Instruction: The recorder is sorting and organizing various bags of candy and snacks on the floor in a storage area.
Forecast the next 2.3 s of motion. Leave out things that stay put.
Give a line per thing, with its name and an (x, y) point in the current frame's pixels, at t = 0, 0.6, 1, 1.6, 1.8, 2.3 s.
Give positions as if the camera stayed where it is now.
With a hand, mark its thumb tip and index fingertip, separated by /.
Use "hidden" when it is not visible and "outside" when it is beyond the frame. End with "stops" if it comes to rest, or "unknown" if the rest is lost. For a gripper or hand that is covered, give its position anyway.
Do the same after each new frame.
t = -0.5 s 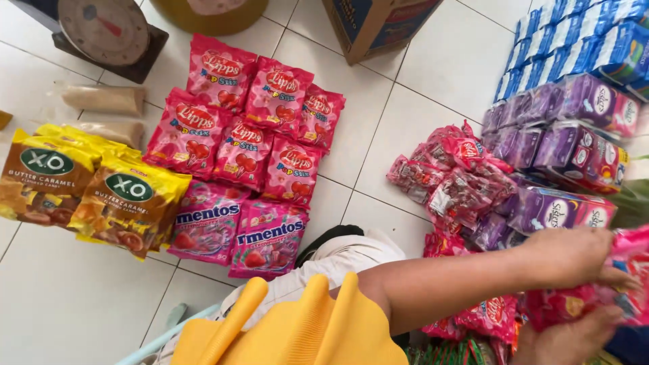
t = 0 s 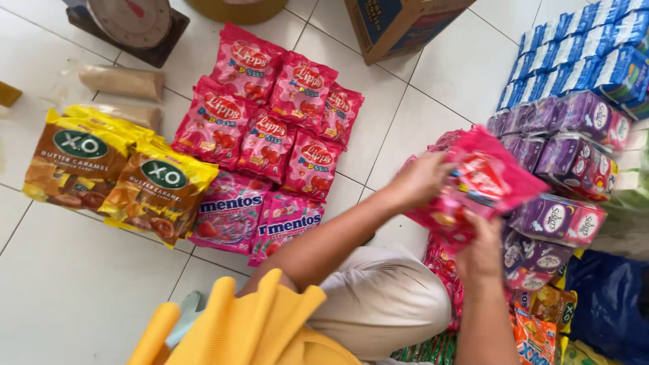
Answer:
pink Lipps Pop Stix candy bag: (475, 189) (310, 166) (320, 167) (313, 166) (311, 165) (323, 160)
left hand: (451, 167)/(452, 163) (296, 164)/(286, 154) (326, 174)/(321, 151) (336, 201)/(348, 181) (332, 198)/(344, 181) (337, 162)/(337, 157)
right hand: (469, 212)/(481, 193) (318, 185)/(337, 176) (315, 203)/(317, 182) (348, 167)/(351, 159) (347, 167)/(351, 158) (366, 149)/(367, 147)

